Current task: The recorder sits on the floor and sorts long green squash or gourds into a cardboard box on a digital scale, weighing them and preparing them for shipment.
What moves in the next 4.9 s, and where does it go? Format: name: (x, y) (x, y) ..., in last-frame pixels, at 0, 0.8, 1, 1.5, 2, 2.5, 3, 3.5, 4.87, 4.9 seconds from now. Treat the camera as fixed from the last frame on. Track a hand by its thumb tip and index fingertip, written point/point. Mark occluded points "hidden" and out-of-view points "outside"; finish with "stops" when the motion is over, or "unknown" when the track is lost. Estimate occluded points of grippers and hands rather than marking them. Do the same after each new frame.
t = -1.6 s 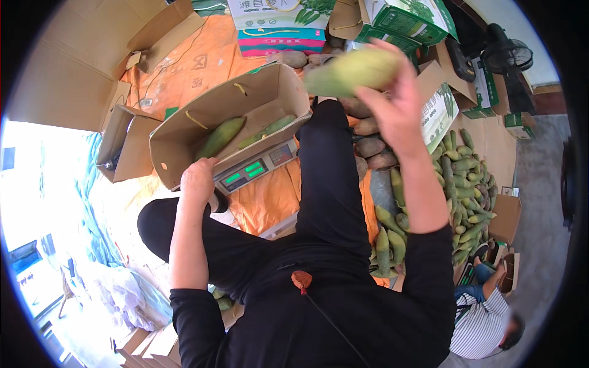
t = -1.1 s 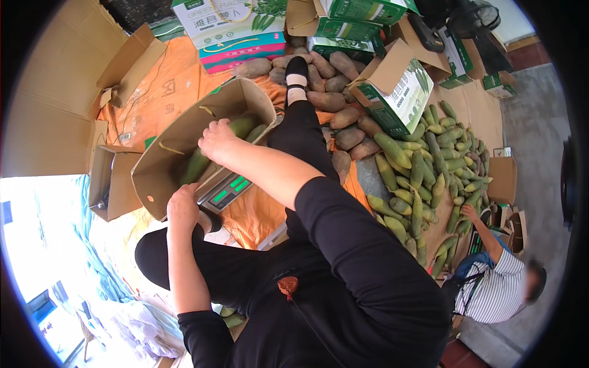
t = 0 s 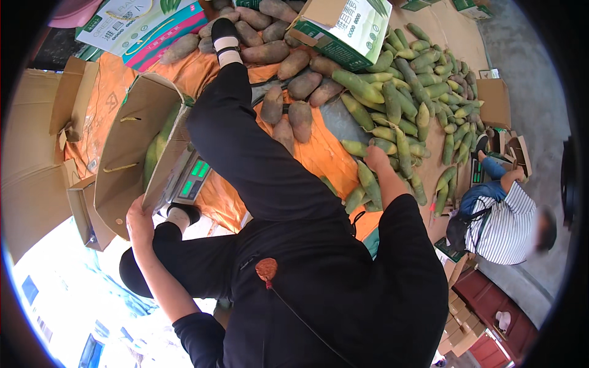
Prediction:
green gourd with pale end: hidden (379, 193) (376, 186) (323, 76) (151, 143) (155, 160) stops
long tapered green gourd: hidden hidden hidden hidden hidden hidden (404, 144) (411, 147) (339, 47) (324, 37)
right hand: (368, 158)/(370, 150) (357, 185)/(357, 177) (361, 181)/(359, 173) (324, 83)/(330, 58) (131, 136)/(130, 119) (299, 81)/(298, 75) (393, 136)/(395, 128) (391, 141)/(393, 132) (399, 52)/(396, 43) (391, 36)/(388, 26)

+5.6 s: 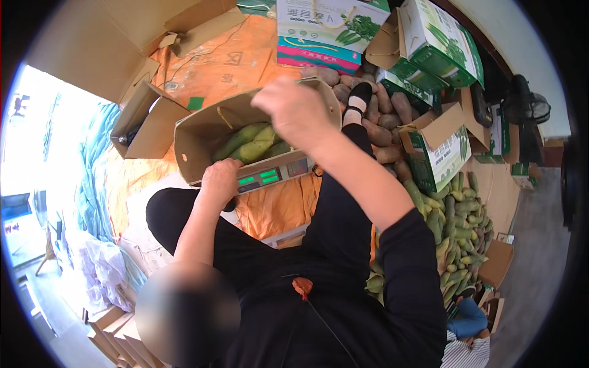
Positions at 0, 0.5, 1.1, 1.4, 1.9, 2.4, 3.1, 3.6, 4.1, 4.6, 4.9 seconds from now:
open cardboard box with yellow handles: (253, 132) (252, 129) (258, 127) (262, 129) (261, 128) (260, 130) (264, 131) (269, 132) (267, 135) (268, 128) (262, 130)
long tapered green gourd: (326, 139) (250, 133) stops
thick green gourd with thin root: hidden (441, 227) (441, 227) (437, 222) (426, 224) (441, 154) (287, 120) (286, 129) stops
right hand: (273, 105)/(268, 107) (276, 112)/(272, 101) (427, 208)/(434, 204) (428, 222)/(440, 218) (418, 227)/(433, 221) (443, 160)/(468, 144) (316, 103)/(326, 89) (415, 179)/(416, 175) (378, 257)/(381, 253) (380, 266)/(381, 264) (375, 271)/(376, 268)

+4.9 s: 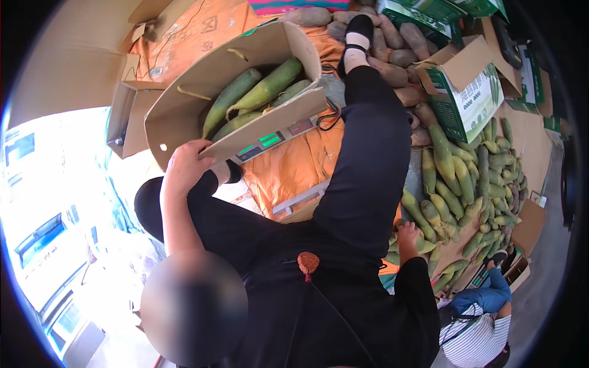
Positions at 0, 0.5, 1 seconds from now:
long light green gourd: (433, 217) (436, 206) (450, 73)
right hand: (402, 231)/(403, 227) (432, 216)/(442, 208) (493, 107)/(501, 85)

